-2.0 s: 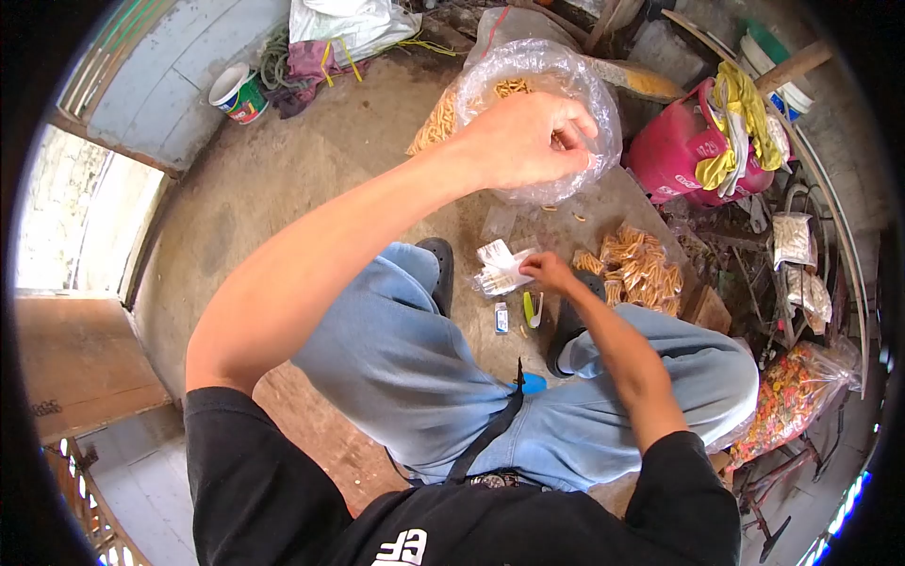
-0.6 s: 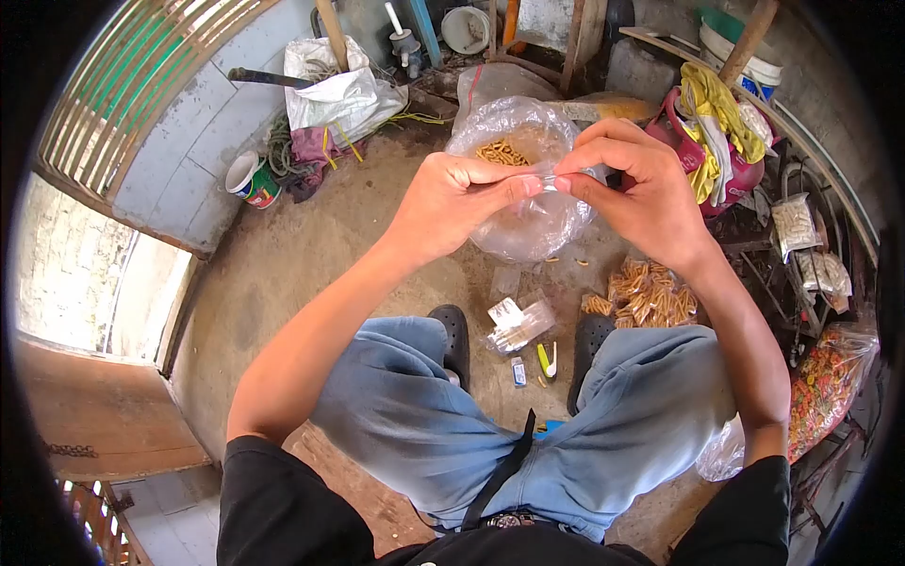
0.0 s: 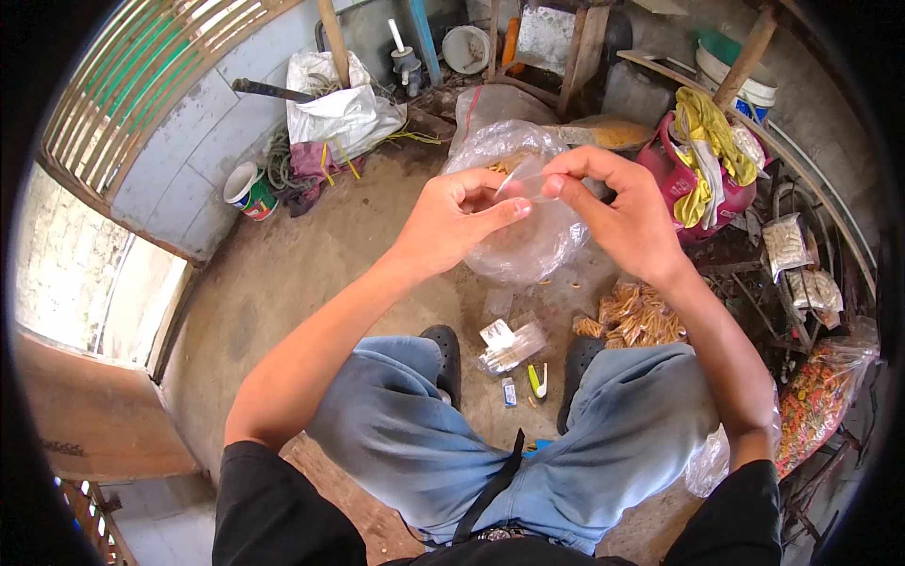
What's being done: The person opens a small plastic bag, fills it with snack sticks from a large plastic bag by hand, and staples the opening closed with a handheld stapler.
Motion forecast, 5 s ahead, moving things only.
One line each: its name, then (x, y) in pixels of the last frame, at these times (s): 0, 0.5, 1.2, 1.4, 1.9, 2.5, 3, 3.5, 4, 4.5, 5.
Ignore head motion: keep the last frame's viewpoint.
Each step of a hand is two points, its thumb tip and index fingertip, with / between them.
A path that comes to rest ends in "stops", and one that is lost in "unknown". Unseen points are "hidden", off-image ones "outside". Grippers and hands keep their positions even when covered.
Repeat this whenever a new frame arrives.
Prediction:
small clear plastic bag: (525, 181) (520, 190) (504, 191) (519, 190) (521, 163) (520, 194) (487, 160) (494, 170) (489, 158) (497, 160) (481, 173)
left hand: (523, 208)/(521, 195) (524, 215)/(519, 191) (485, 166)/(487, 188) (493, 182)/(493, 192) (496, 171)/(500, 161) (507, 208)/(499, 132) (487, 196)/(485, 161) (509, 190)/(494, 166) (505, 158)/(491, 164) (507, 158)/(494, 171) (463, 147)/(480, 164)
right hand: (557, 188)/(554, 179) (552, 186)/(541, 186) (542, 199)/(517, 184) (562, 168)/(538, 166) (588, 140)/(552, 143) (534, 166)/(519, 173) (500, 102)/(505, 122) (494, 231)/(492, 231) (470, 218)/(464, 211) (480, 218)/(477, 219) (511, 211)/(507, 209)

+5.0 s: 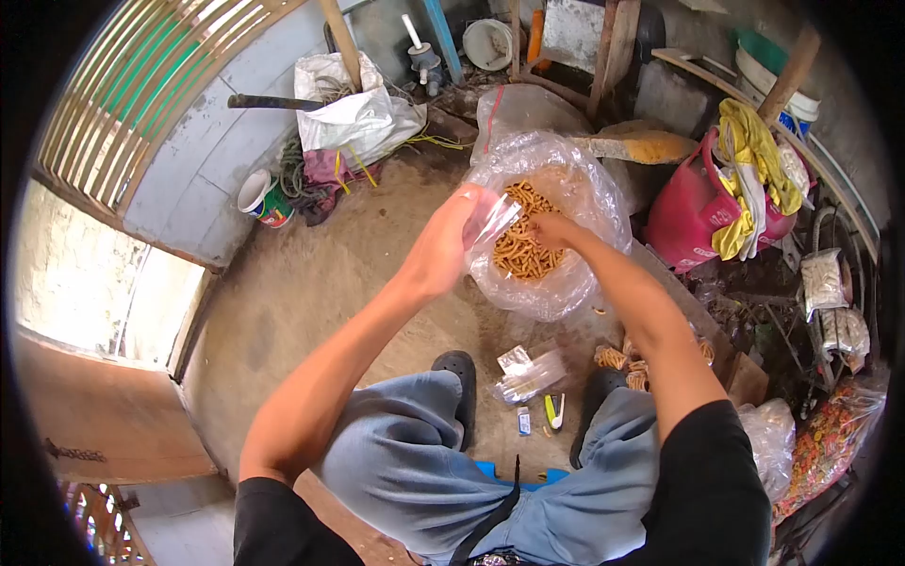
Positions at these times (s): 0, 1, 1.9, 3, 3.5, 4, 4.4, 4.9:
small clear plastic bag: (491, 222) (542, 278) (537, 281) (576, 214) (567, 245) (520, 213) (499, 196) (511, 203)
bunch of yellow snack sticks: (534, 229) (611, 278) (618, 266) (554, 241) (534, 268) (502, 241) (478, 230) (484, 227)
left hand: (469, 190)/(491, 208) (517, 244)/(542, 253) (510, 244)/(541, 248) (465, 197)/(519, 194) (478, 209)/(513, 212) (462, 200)/(494, 201) (442, 196)/(468, 193) (461, 193)/(477, 196)
right hand: (535, 235)/(531, 231) (635, 299)/(630, 281) (668, 288)/(675, 272) (651, 272)/(639, 240) (594, 292)/(586, 263) (576, 272)/(567, 252) (534, 222)/(530, 215) (507, 237)/(505, 232)

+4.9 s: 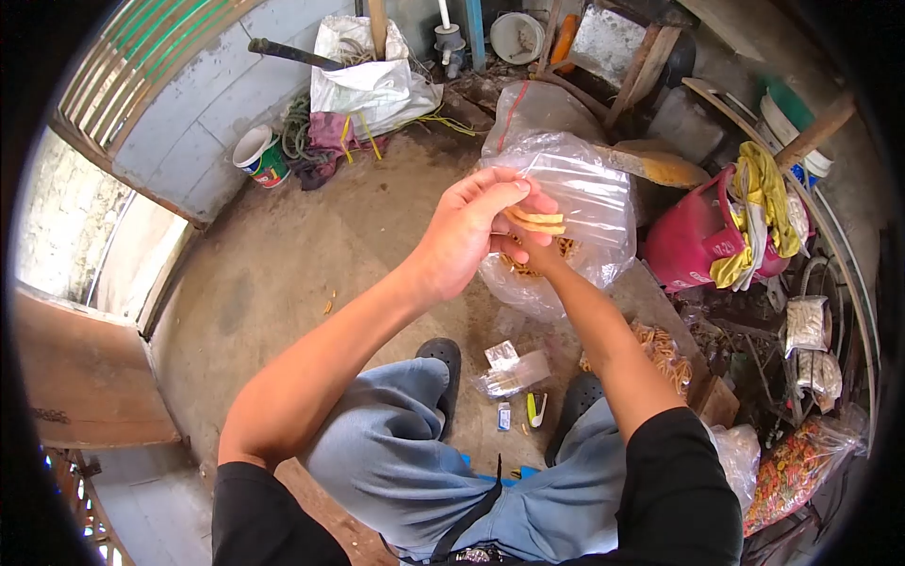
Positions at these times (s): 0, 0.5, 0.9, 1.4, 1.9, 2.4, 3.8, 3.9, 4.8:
small clear plastic bag: (568, 202) (578, 203) (581, 205) (573, 203) (601, 226) (620, 244) (645, 281) (646, 277) (643, 259)
bunch of yellow snack sticks: (536, 221) (545, 219) (548, 225) (542, 226) (560, 258) (570, 277) (589, 297) (591, 296) hidden
bunch of yellow snack sticks: hidden hidden hidden hidden (695, 203) (775, 298) (656, 322) (652, 310) hidden
left hand: (520, 182)/(533, 188) (531, 179)/(542, 184) (534, 185)/(545, 190) (524, 183)/(539, 192) (538, 198)/(563, 210) (551, 215)/(571, 217) (586, 240)/(621, 245) (583, 240)/(618, 245) (576, 222)/(619, 231)
right hand: (514, 231)/(511, 226) (520, 225)/(518, 218) (530, 247)/(527, 243) (534, 232)/(528, 225) (699, 228)/(684, 220) (779, 334)/(770, 302) (712, 323)/(715, 297) (704, 318)/(701, 292) (690, 333)/(687, 279)

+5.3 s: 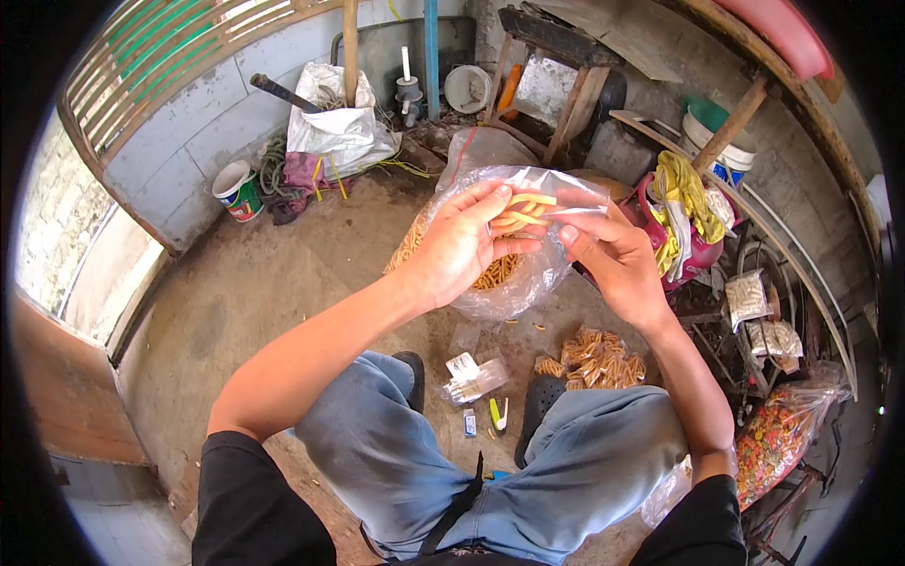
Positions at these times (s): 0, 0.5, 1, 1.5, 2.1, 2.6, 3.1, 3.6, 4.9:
small clear plastic bag: (546, 204) (549, 201) (550, 199) (541, 205) (516, 202) (501, 204) (508, 202) (494, 184) (538, 207)
left hand: (504, 183)/(531, 187) (509, 188)/(538, 188) (515, 193)/(539, 190) (505, 190)/(527, 197) (478, 182)/(496, 192) (465, 186)/(475, 196) (473, 182)/(486, 193) (459, 173)/(472, 183) (500, 195)/(522, 209)
right hand: (563, 243)/(555, 215) (562, 233)/(562, 211) (567, 230)/(559, 214) (566, 225)/(554, 210) (507, 244)/(501, 243) (461, 276)/(457, 266) (453, 264)/(452, 251) (508, 206)/(506, 205) (600, 215)/(611, 191)

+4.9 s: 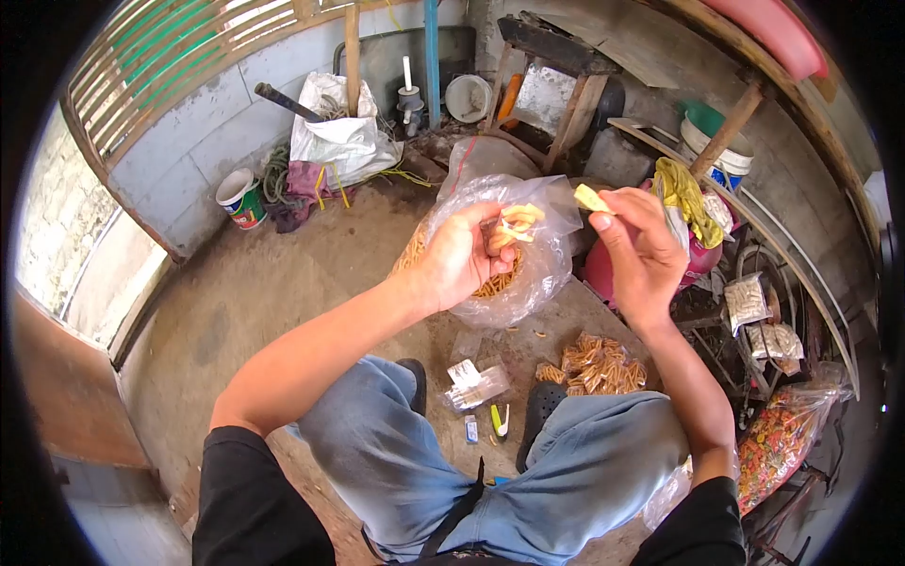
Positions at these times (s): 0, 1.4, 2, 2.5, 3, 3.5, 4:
small clear plastic bag: (534, 214) (558, 234) (553, 231) (544, 231) (549, 224) (538, 235) (536, 223)
bunch of yellow snack sticks: (593, 200) (564, 226) hidden hidden hidden hidden hidden
left hand: (498, 203)/(519, 217) (533, 232)/(541, 228) (546, 248)/(549, 223) (550, 255)/(549, 216) (547, 247)/(553, 232) (547, 266)/(554, 251) (505, 198)/(524, 217)
right hand: (593, 220)/(603, 197) (594, 240)/(595, 220) (586, 240)/(587, 223) (570, 242)/(568, 224) (595, 235)/(565, 215) (556, 270)/(544, 230) (569, 240)/(559, 223)

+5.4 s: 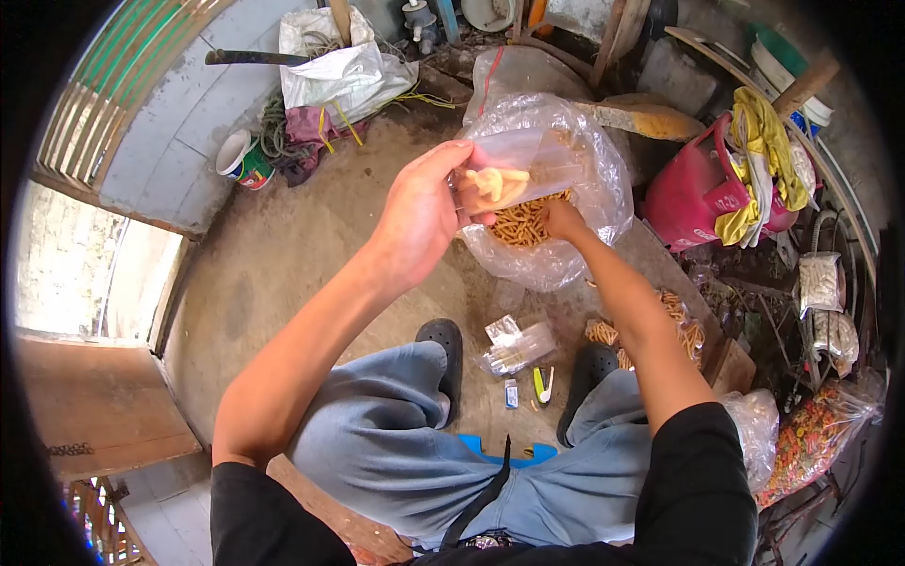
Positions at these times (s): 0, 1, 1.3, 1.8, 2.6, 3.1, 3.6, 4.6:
small clear plastic bag: (520, 170) (507, 180) (498, 181) (489, 177) (589, 261) (609, 276) (601, 276) (587, 266)
bunch of yellow snack sticks: hidden hidden (502, 231) (519, 237) (672, 303) (606, 252) (592, 232) (610, 237)
left hand: (457, 145)/(482, 154) (450, 147)/(475, 159) (438, 149)/(464, 160) (425, 151)/(450, 166) (522, 184)/(554, 211) (586, 270)/(597, 226) (574, 290)/(568, 222) (541, 214)/(579, 204)
right hand: (551, 220)/(546, 217) (502, 229)/(500, 224) (505, 236)/(504, 231) (523, 180)/(523, 173) (714, 330)/(720, 309) (670, 283)/(674, 258) (674, 275)/(687, 262) (668, 267)/(666, 226)

